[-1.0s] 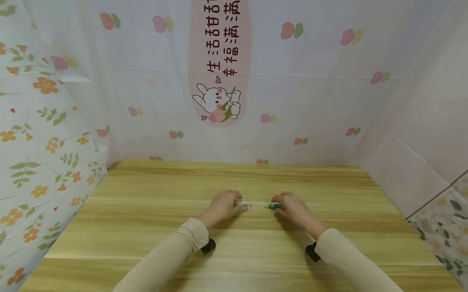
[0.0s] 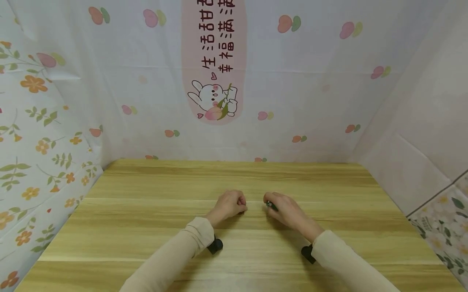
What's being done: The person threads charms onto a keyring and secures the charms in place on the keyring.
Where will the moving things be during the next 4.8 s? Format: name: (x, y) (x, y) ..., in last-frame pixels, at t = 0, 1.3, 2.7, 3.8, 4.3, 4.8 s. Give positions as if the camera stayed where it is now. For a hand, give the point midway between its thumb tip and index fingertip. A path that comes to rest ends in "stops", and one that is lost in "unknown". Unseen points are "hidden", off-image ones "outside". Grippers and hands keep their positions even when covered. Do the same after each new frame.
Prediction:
silver key with gold keyring: (242, 205) (259, 215) (263, 218) (262, 215) stops
left hand: (248, 208) (262, 214) (265, 216) (263, 214) stops

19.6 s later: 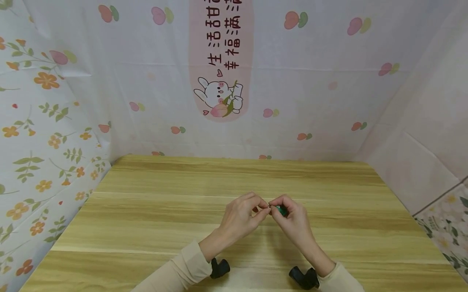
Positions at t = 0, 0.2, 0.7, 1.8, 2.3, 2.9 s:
silver key with gold keyring: (268, 209) (268, 209) (265, 209) (258, 218) (254, 228) (253, 229)
green bottle-shaped charm: (283, 211) (282, 210) (283, 210) (272, 216) (271, 227) (268, 228)
left hand: (271, 212) (270, 212) (267, 206) (261, 216) (257, 227) (252, 228)
right hand: (273, 208) (273, 208) (271, 208) (269, 219) (270, 230) (269, 230)

